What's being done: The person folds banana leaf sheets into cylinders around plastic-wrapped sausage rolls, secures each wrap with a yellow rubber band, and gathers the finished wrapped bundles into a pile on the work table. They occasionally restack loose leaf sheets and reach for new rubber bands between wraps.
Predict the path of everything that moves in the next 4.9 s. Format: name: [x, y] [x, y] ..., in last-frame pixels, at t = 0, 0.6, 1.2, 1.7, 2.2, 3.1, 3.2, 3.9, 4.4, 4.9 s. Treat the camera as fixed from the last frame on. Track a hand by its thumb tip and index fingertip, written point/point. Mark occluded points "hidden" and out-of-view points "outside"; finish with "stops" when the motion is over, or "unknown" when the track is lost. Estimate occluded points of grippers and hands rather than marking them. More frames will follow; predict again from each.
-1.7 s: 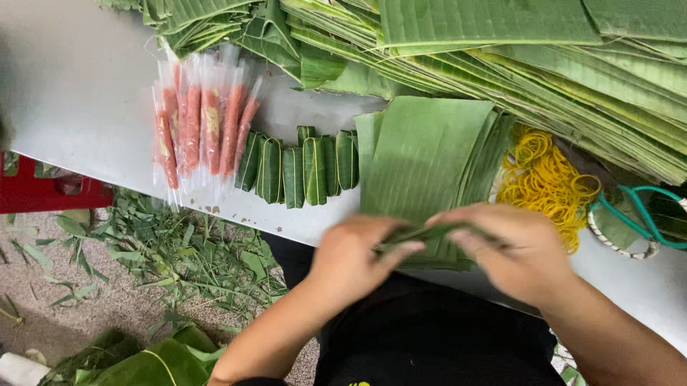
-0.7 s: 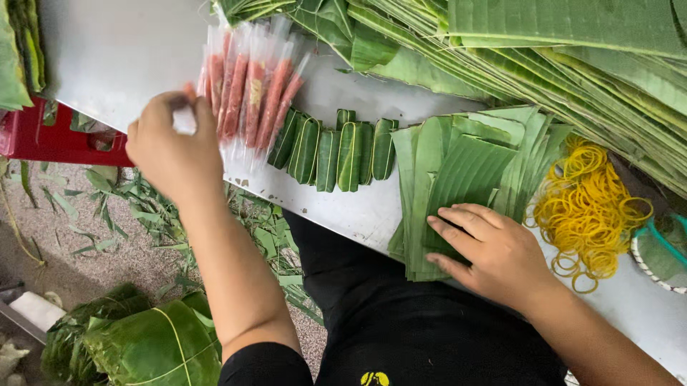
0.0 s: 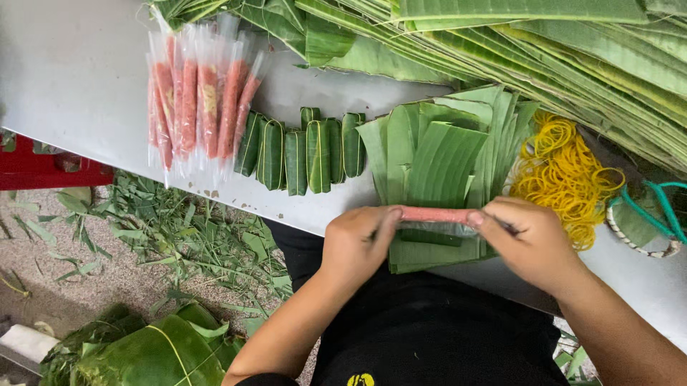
banana leaf wrap: [442, 177] [443, 170] [438, 161] [429, 147] [426, 208] [428, 178] [428, 176] [432, 125] [414, 196] [443, 219]
left hand: [397, 216]/[394, 211] [422, 218]/[422, 198] [421, 194]/[423, 179] [420, 200]/[425, 185] [416, 265]/[422, 250] [417, 186]/[419, 170] [414, 184]/[417, 169] [415, 142]/[428, 102] [433, 220]/[430, 187] [423, 263]/[428, 166]
right hand: [469, 221]/[478, 229] [443, 222]/[442, 203] [448, 205]/[447, 188] [452, 167]/[448, 142] [443, 252]/[436, 215] [439, 195]/[441, 173] [438, 202]/[437, 179] [438, 148]/[443, 112] [430, 218]/[428, 168] [444, 260]/[441, 193]

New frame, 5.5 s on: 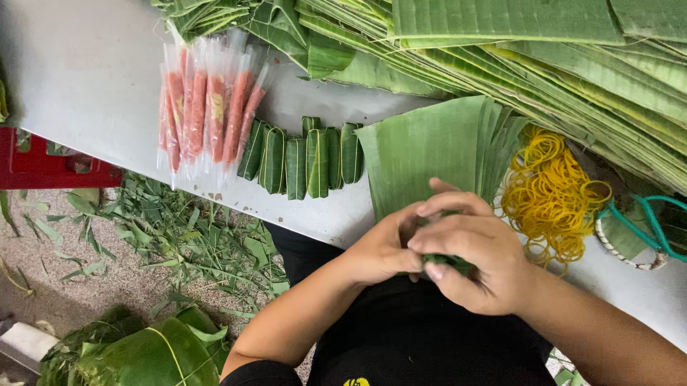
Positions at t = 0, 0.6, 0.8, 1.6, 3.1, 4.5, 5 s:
banana leaf wrap: [440, 255] [437, 264] [443, 263] [450, 237] [413, 239] [248, 178] [248, 178]
yellow rubber band: hidden hidden hidden [478, 216] [441, 220] hidden hidden
left hand: [414, 260]/[447, 218] [416, 298]/[434, 224] [423, 297]/[446, 233] [446, 295]/[448, 185] [441, 272]/[394, 195] [317, 146]/[321, 104] [400, 40]/[422, 39]
right hand: [426, 264]/[418, 249] [444, 233]/[436, 218] [454, 245]/[453, 234] [486, 229]/[492, 219] [446, 242]/[422, 213] [514, 53]/[514, 28] [577, 86]/[534, 42]

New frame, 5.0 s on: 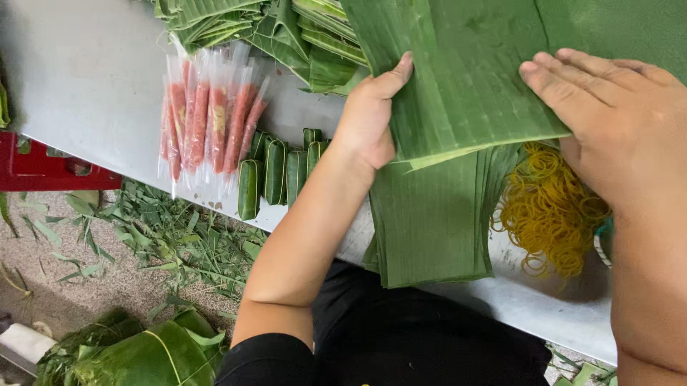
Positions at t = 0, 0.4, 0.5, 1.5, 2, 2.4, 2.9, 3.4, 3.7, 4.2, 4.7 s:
banana leaf wrap: [462, 80] [83, 67] [86, 75] [433, 271] [427, 193] stops
plastic-wrapped sausage roll: hidden hidden hidden hidden hidden [193, 119] [401, 194] [415, 210] [417, 214] [423, 232] [433, 230]
left hand: [402, 53]/[423, 51] [63, 24]/[67, 18] [99, 59]/[110, 45] [435, 264]/[432, 253] [253, 118]/[232, 103] [198, 118]/[199, 114] [394, 202]/[401, 185] [405, 229]/[402, 198] [398, 220]/[408, 210] [407, 243]/[411, 216] [392, 230]/[394, 226]

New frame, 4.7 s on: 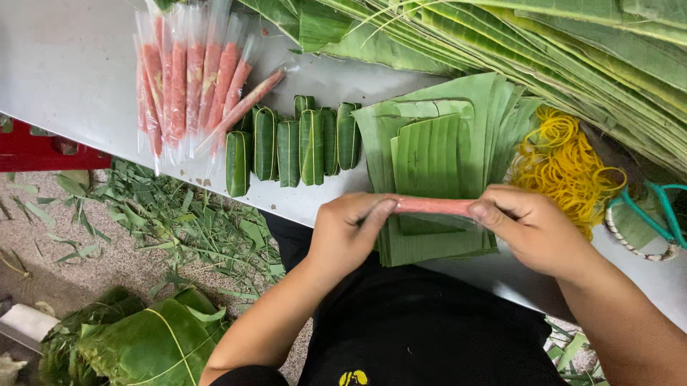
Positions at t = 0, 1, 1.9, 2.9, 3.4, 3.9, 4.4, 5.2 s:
banana leaf wrap: [427, 166] [430, 164] [422, 131] [428, 201] [428, 198] [431, 190] [432, 170] [429, 179]
left hand: [391, 206]/[393, 202] [410, 209]/[409, 189] [404, 261]/[414, 238] [391, 258]/[406, 232] [406, 217]/[410, 203] [417, 204]/[423, 181] [410, 186]/[417, 160] [425, 194]/[423, 148]
right hand: [471, 210]/[473, 223] [442, 208]/[438, 186] [432, 156]/[427, 127] [449, 268]/[426, 194] [443, 227]/[432, 186] [441, 211]/[436, 183] [437, 187]/[436, 156] [455, 181]/[450, 145]

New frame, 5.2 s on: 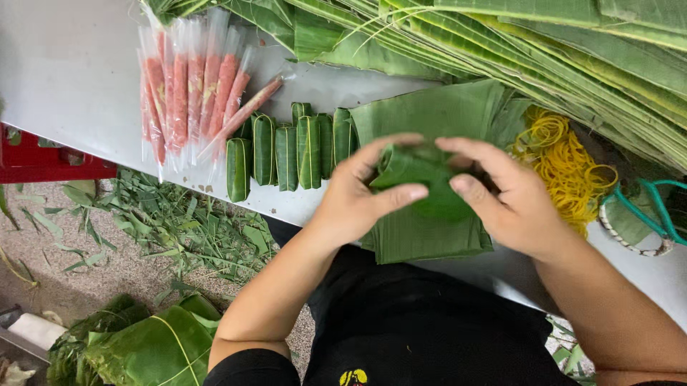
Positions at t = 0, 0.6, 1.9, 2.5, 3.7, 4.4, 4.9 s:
banana leaf wrap: [421, 180] [422, 204] [431, 236] [444, 243] [426, 251] [331, 175] [415, 211]
yellow rubber band: hidden hidden hidden hidden [435, 199] [390, 211] [436, 228]
left hand: [421, 195]/[418, 150] [428, 230]/[415, 165] [421, 286]/[428, 196] [432, 274]/[440, 200] [413, 284]/[401, 192] [359, 221]/[323, 143] [426, 251]/[386, 166]
right hand: [451, 182]/[445, 147] [427, 250]/[421, 201] [436, 249]/[431, 198] [459, 215]/[442, 205] [434, 219]/[431, 224] [473, 263]/[466, 268] [434, 249]/[410, 220]

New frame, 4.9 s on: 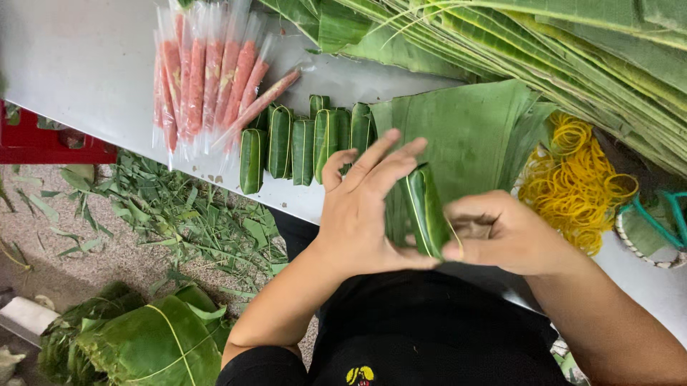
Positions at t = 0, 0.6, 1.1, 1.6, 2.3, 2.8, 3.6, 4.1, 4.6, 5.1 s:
banana leaf wrap: [252, 161] [252, 161] [256, 158] [296, 129] hidden hidden hidden hidden hidden hidden
banana leaf wrap: [426, 212] [398, 253] [365, 149] hidden hidden hidden hidden hidden hidden hidden
bunch of banana leaf parcels: [309, 142] [309, 142] [311, 146] [330, 139] [437, 166] [429, 181] [407, 223] [298, 261] [301, 254] [304, 250]
yellow rubber band: [449, 231] [402, 231] hidden hidden hidden hidden hidden hidden hidden hidden
thin plastic-wrapped sausage roll: [265, 101] [265, 101] [265, 101] [292, 97] [300, 93] stops
left hand: [438, 254]/[403, 165] [388, 296]/[406, 196] [300, 158]/[263, 134] [323, 139]/[279, 133] [438, 263]/[388, 112] [437, 287]/[379, 138] [414, 252]/[384, 174] [353, 254]/[335, 218] [340, 272]/[261, 246] [342, 270]/[264, 240]
right hand: [445, 252]/[419, 221] [435, 218]/[423, 230] [389, 169]/[384, 132] [341, 127]/[360, 98] [459, 257]/[512, 84] [437, 263]/[497, 123] [418, 257]/[399, 170] [335, 248]/[272, 202] [561, 166]/[580, 160] [613, 173]/[620, 173]

